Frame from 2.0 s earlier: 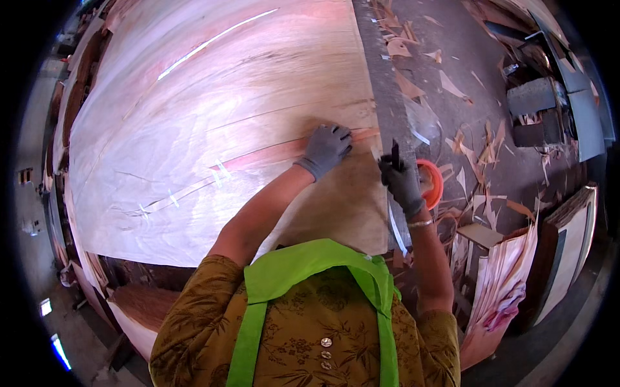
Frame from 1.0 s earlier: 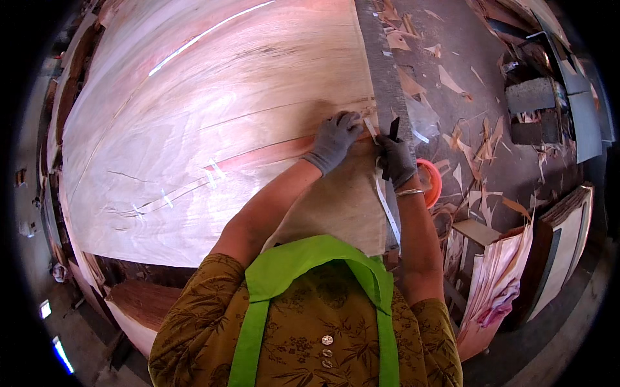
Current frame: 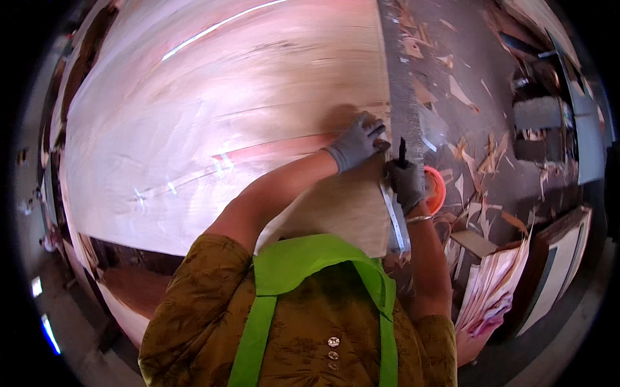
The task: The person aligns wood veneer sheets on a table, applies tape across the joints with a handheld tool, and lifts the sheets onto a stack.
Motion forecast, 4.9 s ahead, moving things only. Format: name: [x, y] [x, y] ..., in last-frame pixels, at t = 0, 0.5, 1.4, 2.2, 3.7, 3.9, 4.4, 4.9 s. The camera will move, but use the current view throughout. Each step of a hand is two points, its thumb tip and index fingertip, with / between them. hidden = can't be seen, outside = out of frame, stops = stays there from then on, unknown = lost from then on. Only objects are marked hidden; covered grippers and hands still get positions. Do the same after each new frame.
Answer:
black utility knife: [402, 154] [337, 168] [353, 147] [382, 163] [367, 296] [241, 290] [166, 248] [138, 227]
white tape strip: [387, 198] [322, 164] [343, 176] [372, 194] [350, 292] [240, 296] hidden hidden
left hand: [378, 146]/[389, 142] [303, 142]/[302, 127] [316, 152]/[321, 134] [353, 154]/[347, 133] [242, 266]/[239, 252] [218, 281]/[211, 269] [172, 279]/[165, 272] [131, 248]/[132, 245]
right hand: [388, 164]/[388, 168] [328, 168]/[329, 173] [339, 156]/[340, 161] [371, 163]/[367, 160] [351, 287]/[353, 288] [239, 294]/[243, 291] [189, 270]/[194, 268] [140, 237]/[145, 236]

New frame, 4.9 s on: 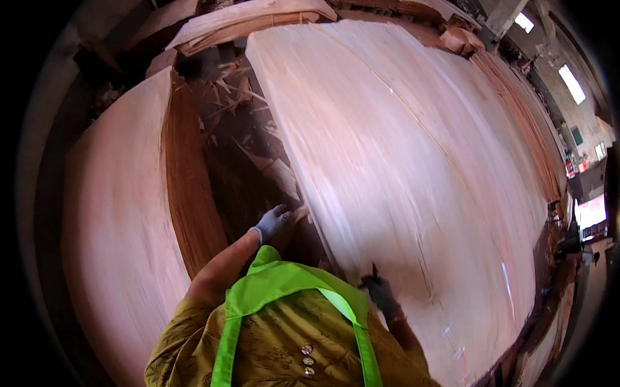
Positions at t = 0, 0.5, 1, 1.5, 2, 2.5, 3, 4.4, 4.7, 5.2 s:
black utility knife: [374, 274] [372, 290] [360, 300] [359, 306] [317, 264] [310, 253] [311, 264] [400, 276] [398, 244] [418, 215]
large patched veneer sheet: [383, 174] [377, 151] [369, 164] [363, 176] [371, 184] [381, 196] stops
white tape strip: hidden hidden hidden hidden hidden [292, 256] [286, 256] [382, 260] [386, 229] [422, 193]
left hand: [288, 212]/[285, 205] [289, 119]/[291, 126] [291, 124]/[285, 130] [287, 107]/[281, 113] [280, 112]/[275, 103] [290, 119]/[293, 110] [280, 125]/[286, 117] [297, 142]/[303, 139] [334, 160]/[341, 159] [377, 175]/[388, 175]
right hand: [364, 281]/[360, 281] [364, 261]/[361, 261] [367, 277]/[365, 275] [366, 303]/[360, 301] [317, 267]/[317, 260] [304, 254]/[303, 250] [304, 262]/[302, 260] [387, 266]/[384, 265] [388, 229]/[384, 230] [413, 204]/[411, 202]

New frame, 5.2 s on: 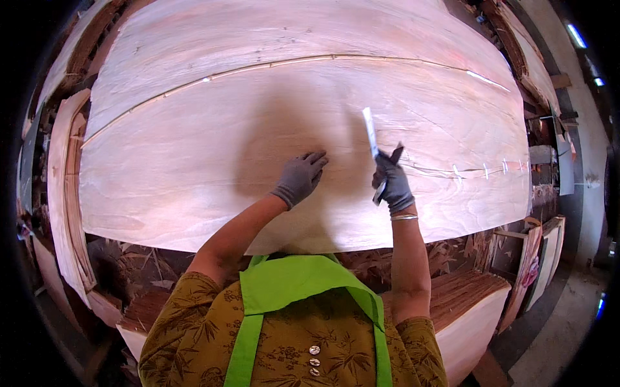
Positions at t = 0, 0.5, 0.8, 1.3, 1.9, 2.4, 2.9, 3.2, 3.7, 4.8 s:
black utility knife: [393, 161] [387, 175] [381, 180] [393, 212] [431, 182] [435, 195] [414, 218] [402, 194] hidden hidden
large patched veneer sheet: [305, 145] [305, 145] [305, 145] [305, 145] [305, 145] [305, 145] [305, 145] [305, 145] [305, 145] [269, 155]
long bamboo stick: [276, 64] [276, 64] [276, 64] [276, 64] [276, 64] [276, 64] [276, 64] [276, 64] [206, 82] [240, 231]
white tape strip: [371, 135] [369, 165] [365, 172] [380, 203] [418, 173] [421, 191] [414, 190] [321, 159] [169, 121] [201, 259]
left hand: [318, 172]/[324, 159] [346, 159]/[360, 147] [346, 163]/[360, 156] [358, 162]/[370, 153] [410, 167]/[418, 156] [411, 173]/[422, 174] [419, 189]/[422, 174] [400, 197]/[400, 186] [174, 102]/[170, 90] [214, 245]/[212, 238]
right hand: [379, 158]/[372, 154] [376, 174]/[369, 173] [367, 181]/[364, 184] [383, 206]/[377, 208] [421, 179]/[416, 180] [424, 194]/[418, 196] [408, 218]/[406, 208] [400, 201]/[403, 202] [347, 227]/[349, 226] [340, 239]/[343, 238]

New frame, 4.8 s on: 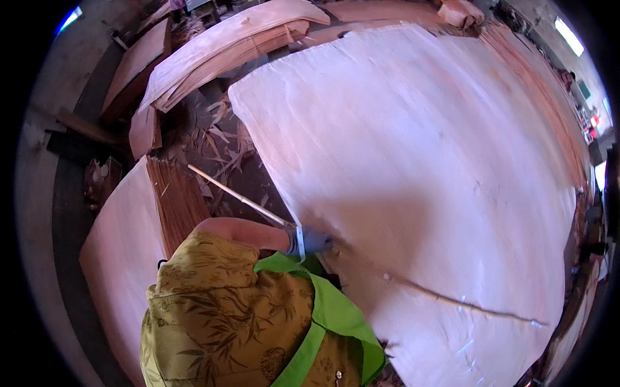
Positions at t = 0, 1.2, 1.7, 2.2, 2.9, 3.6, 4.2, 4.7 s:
black utility knife: hidden [376, 352] [403, 329] [407, 329] [418, 293] [432, 218] [339, 151] [299, 101]
large patched veneer sheet: [397, 232] [390, 244] [412, 217] [417, 199] [420, 208] [414, 202] stops
long bamboo stick: [373, 269] [356, 278] [383, 235] [385, 242] [392, 272] [442, 152] stops
white tape strip: [300, 242] [274, 256] [303, 206] [307, 201] [306, 230] [404, 179] [315, 145] [285, 88]
left hand: [325, 248]/[327, 241] [298, 262]/[304, 258] [330, 207]/[335, 198] [326, 208]/[330, 206] [333, 233]/[333, 233] [428, 178]/[437, 170] [309, 140]/[316, 137] [268, 102]/[276, 95]
right hand: [393, 332]/[393, 332] [379, 348]/[379, 343] [409, 324]/[406, 317] [410, 318]/[412, 317] [406, 310]/[405, 309] [425, 209]/[417, 205] [325, 155]/[324, 159] [290, 101]/[289, 105]

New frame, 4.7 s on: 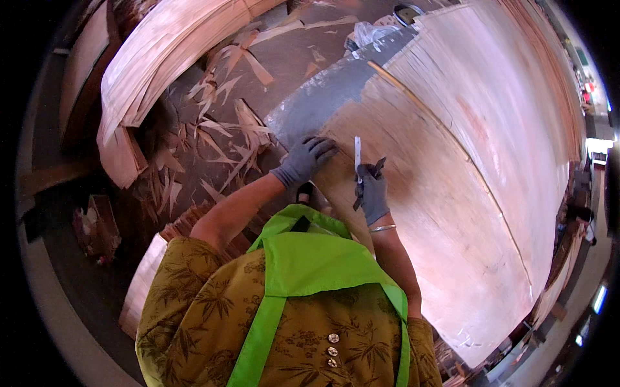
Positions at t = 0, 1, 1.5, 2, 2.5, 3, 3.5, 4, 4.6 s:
black utility knife: [375, 170] [379, 192] [422, 209] [420, 201] [423, 117] [406, 220] [307, 279] [293, 273] [284, 315]
long bamboo stick: [480, 179] [480, 179] [477, 184] [453, 226] [457, 237] stops
white tape strip: [357, 155] [367, 185] [413, 200] [410, 188] [417, 112] [408, 109] [413, 109] stops
left hand: [323, 160]/[335, 150] [346, 146]/[362, 142] [381, 75]/[382, 71] [347, 145]/[352, 142] [399, 107]/[415, 107] [398, 108]/[412, 116] [305, 276]/[300, 274] [215, 316]/[212, 308] [145, 249]/[150, 256]
right hand: [362, 167]/[359, 172] [366, 190]/[365, 195] [411, 204]/[409, 207] [410, 193]/[407, 195] [412, 114]/[413, 115] [398, 214]/[395, 216] [301, 274]/[303, 269] [292, 271]/[284, 266] [286, 301]/[286, 300]

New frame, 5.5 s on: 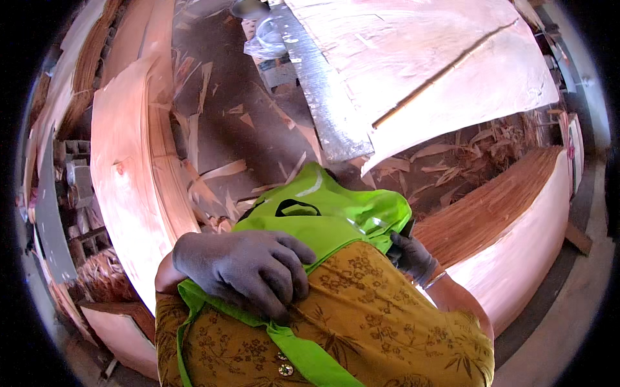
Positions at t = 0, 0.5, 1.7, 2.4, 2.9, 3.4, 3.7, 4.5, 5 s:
black utility knife: [404, 232] [401, 196] [284, 41] [259, 61] [279, 47] [287, 47] [274, 38] [277, 28] [258, 13]
white tape strip: hidden hidden hidden [247, 53] [275, 29] [278, 24] [255, 34] [238, 13] [249, 12]
left hand: [259, 322]/[281, 319] [202, 165]/[233, 140] [186, 54]/[192, 53] [241, 39]/[245, 39] [278, 12]/[281, 14] [276, 5]/[284, 2] [262, 14]/[280, 12] [230, 11]/[232, 10] [250, 17]/[248, 16]
right hand: [392, 233]/[388, 232] [390, 184]/[389, 191] [278, 37]/[279, 41] [251, 59]/[248, 65] [271, 41]/[268, 47] [281, 43]/[274, 47] [264, 35]/[263, 40] [275, 23]/[271, 28] [262, 6]/[257, 13]

